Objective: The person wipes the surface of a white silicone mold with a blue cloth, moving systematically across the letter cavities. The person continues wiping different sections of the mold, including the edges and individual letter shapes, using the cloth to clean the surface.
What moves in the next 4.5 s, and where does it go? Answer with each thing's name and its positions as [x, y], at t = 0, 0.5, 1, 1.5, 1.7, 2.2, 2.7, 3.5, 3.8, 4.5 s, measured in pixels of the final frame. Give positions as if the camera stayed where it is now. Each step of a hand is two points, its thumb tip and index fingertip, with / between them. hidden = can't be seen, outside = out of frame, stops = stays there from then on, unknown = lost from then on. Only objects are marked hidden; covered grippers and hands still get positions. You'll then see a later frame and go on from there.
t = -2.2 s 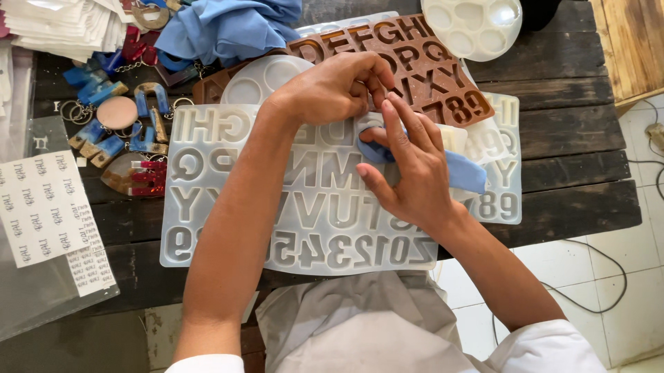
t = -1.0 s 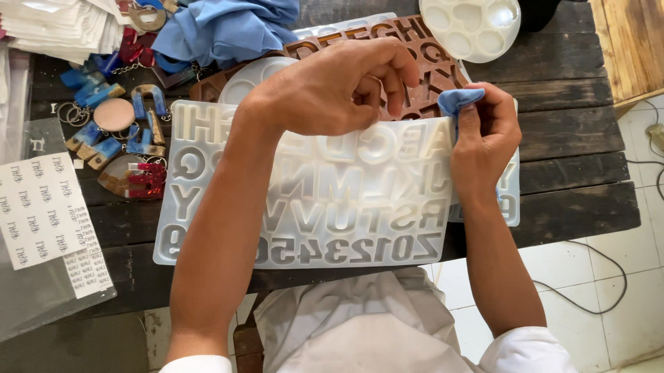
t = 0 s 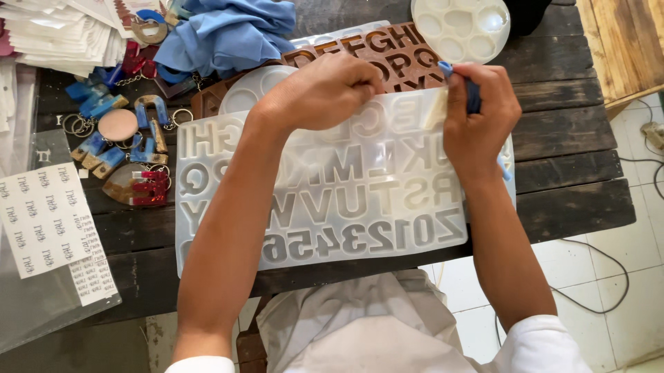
small blue wiping cloth: [469, 93] [437, 136] [443, 143] [427, 154] [437, 129] [436, 157] [440, 173] [444, 167] [440, 168] [414, 177]
left hand: [364, 89]/[375, 106] [357, 107]/[376, 111] [350, 116]/[381, 111] stops
right hand: [456, 72]/[455, 68] [361, 123]/[350, 116] [388, 124]/[385, 123] [373, 151]/[362, 140] [427, 122]/[433, 114] [403, 178]/[388, 159] [399, 202]/[386, 183] [389, 177]/[392, 183] [390, 186]/[384, 186] [384, 178]/[384, 158]

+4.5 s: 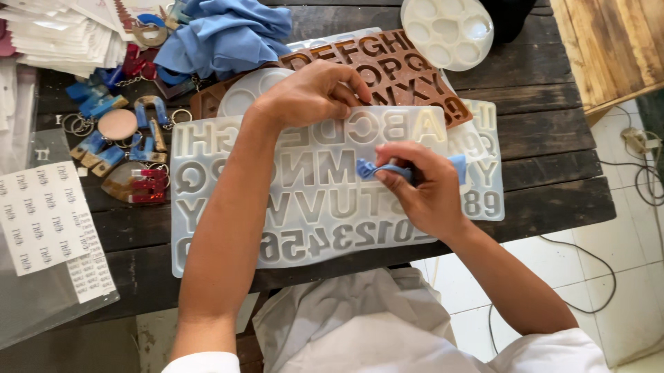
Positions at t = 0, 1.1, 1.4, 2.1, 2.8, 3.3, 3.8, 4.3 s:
small blue wiping cloth: [407, 171] [429, 174] [426, 177] [423, 168] [396, 160] [400, 175] [398, 172] [387, 161]
right hand: [378, 173]/[378, 153] [371, 179]/[366, 188] [362, 178]/[386, 189] [390, 169]/[382, 164] [383, 149]/[387, 146] [381, 168]/[383, 166] [384, 158]/[383, 156] [385, 159]/[381, 153]

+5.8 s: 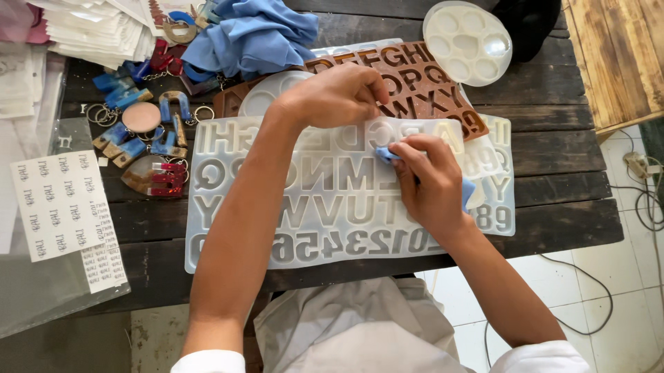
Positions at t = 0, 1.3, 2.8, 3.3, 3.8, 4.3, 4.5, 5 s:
translucent white silicone alphabet mold: [325, 190] [349, 189] [346, 195] stops
small blue wiping cloth: [420, 171] [410, 127] [411, 153] [417, 149] [416, 140] [407, 133] [420, 143] [410, 140]
left hand: [374, 111]/[384, 108] [366, 121]/[368, 117] [357, 131]/[368, 110] [356, 124]/[364, 94] [362, 129]/[372, 96] [361, 142]/[379, 106] [359, 139]/[376, 106] [359, 134]/[371, 97]
right hand: [401, 156]/[394, 146] [414, 107]/[411, 99] [381, 158]/[373, 155] [385, 151]/[382, 147] [390, 136]/[387, 137] [394, 133]/[393, 134] [379, 128]/[377, 124] [376, 135]/[378, 120]

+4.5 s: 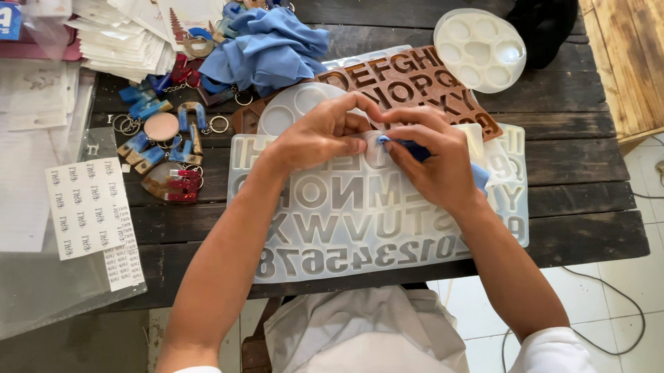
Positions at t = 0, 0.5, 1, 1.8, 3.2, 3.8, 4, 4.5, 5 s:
translucent white silicone alphabet mold: [358, 202] [358, 205] [357, 205] [362, 185] stops
small blue wiping cloth: [425, 154] [417, 151] [414, 155] [415, 129] [415, 142] [420, 141] [417, 145] [406, 142] hidden
left hand: [366, 149]/[383, 117] [366, 145]/[379, 109] [367, 142]/[376, 108] [371, 117]/[378, 101] [372, 117]/[382, 105] [374, 115]/[384, 105] [371, 116]/[384, 104] [370, 115]/[380, 100] [369, 116]/[378, 95]
right hand: [384, 140]/[383, 136] [383, 146]/[385, 132] [387, 155]/[372, 135] [387, 122]/[384, 113] [390, 130]/[396, 133] [400, 146]/[392, 143] [395, 143]/[387, 145] [383, 140]/[375, 135] [377, 146]/[380, 145]

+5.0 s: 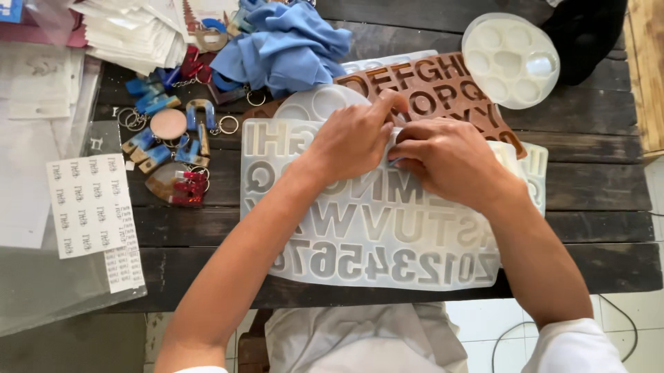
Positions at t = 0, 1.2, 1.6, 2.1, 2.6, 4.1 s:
small blue wiping cloth: hidden [419, 136] [483, 126] [419, 144] [439, 132] [448, 164]
left hand: [389, 129]/[401, 108] [379, 127]/[403, 102] [371, 125]/[397, 101] [381, 128]/[402, 106] stops
right hand: [395, 162]/[398, 161] [407, 132]/[415, 125] [478, 84]/[488, 82] [409, 145]/[401, 132] [432, 121]/[438, 116] [416, 148]/[420, 137]

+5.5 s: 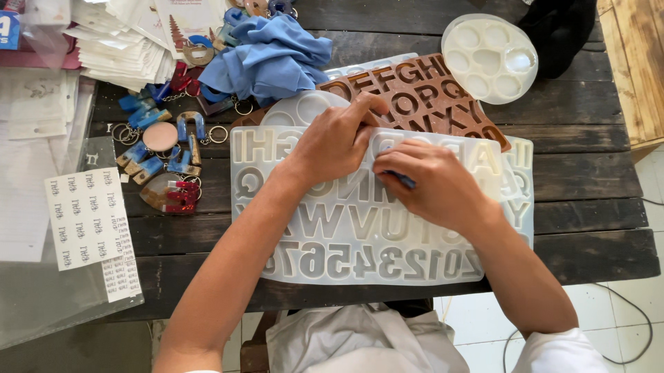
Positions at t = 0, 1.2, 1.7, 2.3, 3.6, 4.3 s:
small blue wiping cloth: [405, 178] [392, 163] [413, 165] [426, 169] [409, 151] [425, 161]
right hand: [380, 175]/[372, 171] [375, 161]/[370, 153] [408, 161]/[412, 152] [404, 164]/[402, 155] [395, 153]/[402, 143] [402, 172]/[395, 164]

